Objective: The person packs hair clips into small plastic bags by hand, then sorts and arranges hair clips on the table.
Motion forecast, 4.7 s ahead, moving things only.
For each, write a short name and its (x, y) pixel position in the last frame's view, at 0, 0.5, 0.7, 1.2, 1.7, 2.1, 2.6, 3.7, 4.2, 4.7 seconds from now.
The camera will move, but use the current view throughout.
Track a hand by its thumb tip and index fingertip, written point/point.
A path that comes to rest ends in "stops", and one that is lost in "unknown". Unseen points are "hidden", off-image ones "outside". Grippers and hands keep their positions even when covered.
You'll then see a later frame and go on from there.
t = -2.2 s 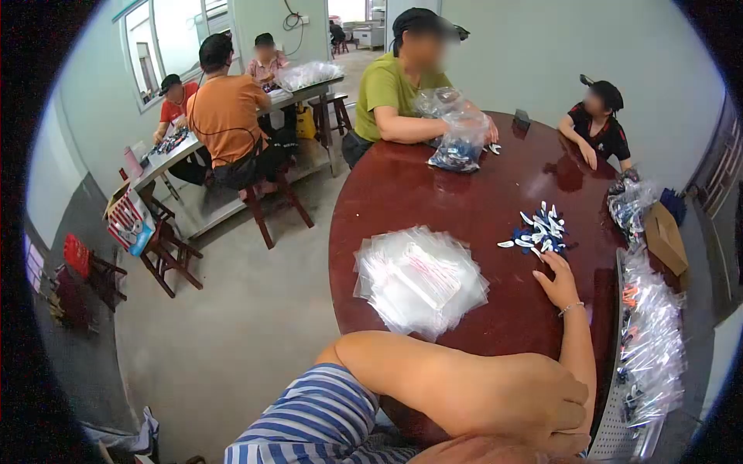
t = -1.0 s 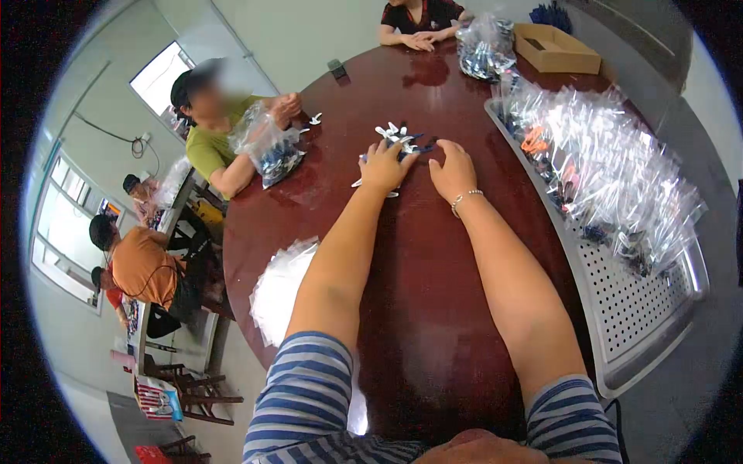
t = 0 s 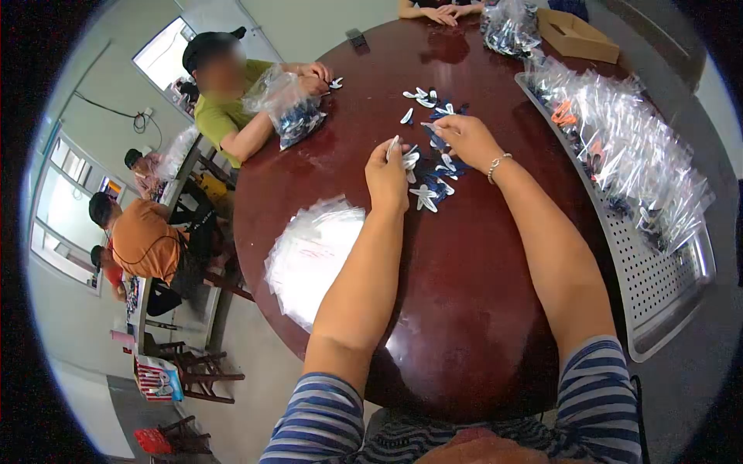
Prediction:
pile of white and navy hair clips: (431, 174) (432, 176) (426, 181) (440, 157) (435, 161) (433, 156) (445, 171) (446, 186) (448, 187) (438, 179)
left hand: (399, 143)/(404, 141) (403, 143)/(407, 138) (406, 146)/(410, 140) (432, 160)/(433, 151) (439, 162)/(429, 149) (432, 168)/(415, 146) (435, 167)/(427, 159) (438, 171)/(408, 139) (442, 175)/(434, 167) (421, 151)/(422, 157)
right hand: (438, 132)/(435, 132) (432, 147)/(430, 135) (426, 213)/(419, 166) (440, 138)/(440, 128) (430, 140)/(433, 134) (433, 156)/(431, 144) (437, 136)/(441, 135) (426, 158)/(421, 152) (444, 170)/(445, 154) (427, 196)/(422, 144)

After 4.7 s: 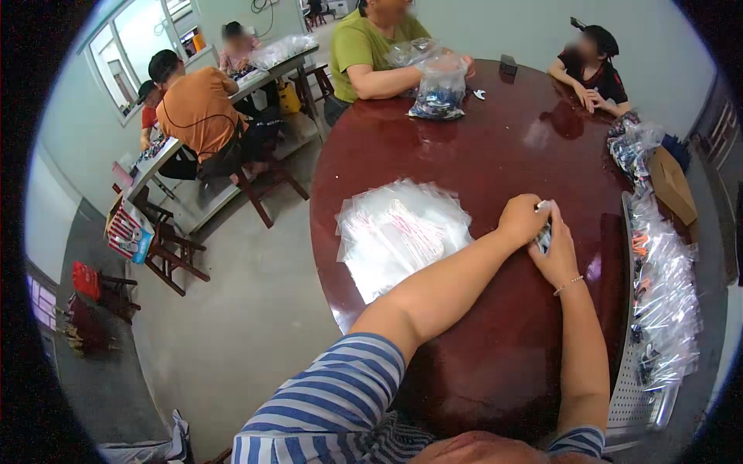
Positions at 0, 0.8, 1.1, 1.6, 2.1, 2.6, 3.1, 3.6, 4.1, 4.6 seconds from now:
pile of white and navy hair clips: (542, 235) (546, 258) (545, 263) (545, 265) (540, 259) (547, 252) (543, 256) (555, 252) (551, 250) (536, 250)
left hand: (545, 206)/(538, 210) (552, 220)/(549, 210) (561, 226)/(556, 214) (571, 207)/(566, 209) (560, 209)/(553, 207) (570, 261)/(577, 208) (556, 225)/(555, 215) (569, 272)/(561, 239) (555, 232)/(551, 221) (536, 218)/(536, 198)
right hand: (528, 243)/(551, 202) (557, 225)/(558, 215) (564, 224)/(566, 210) (574, 218)/(574, 208) (538, 246)/(539, 229) (573, 221)/(574, 215) (563, 223)/(564, 213) (589, 217)/(579, 216) (581, 220)/(577, 217) (532, 274)/(551, 223)

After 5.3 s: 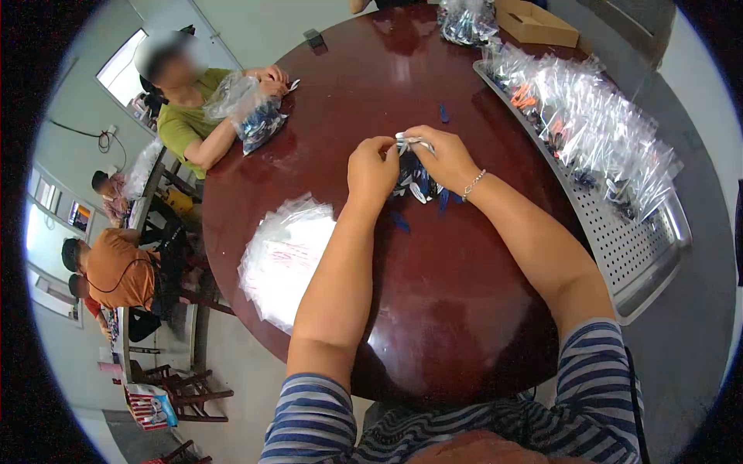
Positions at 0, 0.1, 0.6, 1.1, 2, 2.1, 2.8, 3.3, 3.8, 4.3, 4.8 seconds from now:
left hand: (393, 147)/(392, 142) (388, 151)/(382, 140) (399, 166)/(394, 144) (400, 157)/(398, 147) (406, 166)/(402, 155) (406, 165)/(402, 157) (322, 458)/(393, 406) outside outside outside (381, 113)/(388, 110)
right hand: (411, 146)/(406, 132) (411, 143)/(407, 126) (418, 186)/(407, 149) (419, 155)/(417, 147) stops

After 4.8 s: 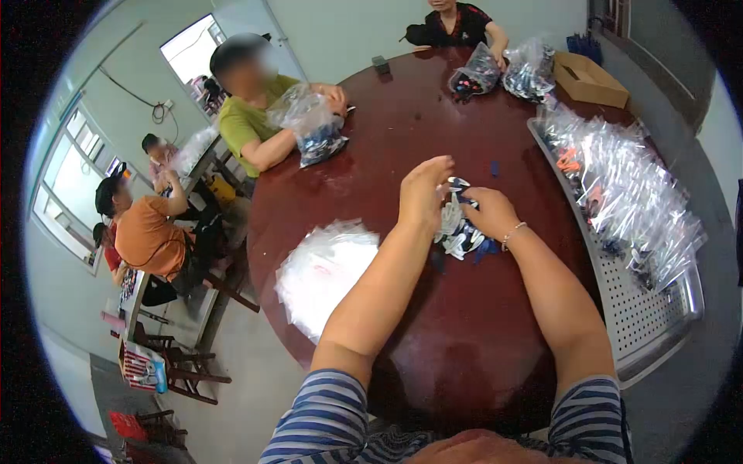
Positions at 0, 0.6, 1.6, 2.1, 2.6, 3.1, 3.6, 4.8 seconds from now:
left hand: (440, 161)/(446, 158) (461, 154)/(458, 151) (467, 155)/(463, 151) (470, 159)/(468, 156) (471, 159)/(469, 158) (477, 166)/(472, 164) (477, 152)/(481, 153) (477, 112)/(485, 122)
right hand: (464, 207)/(464, 198) (464, 205)/(466, 198) (461, 204)/(462, 200) (462, 205)/(463, 200) (461, 204)/(461, 200) (461, 206)/(464, 203) (460, 206)/(464, 204) (438, 234)/(422, 201)

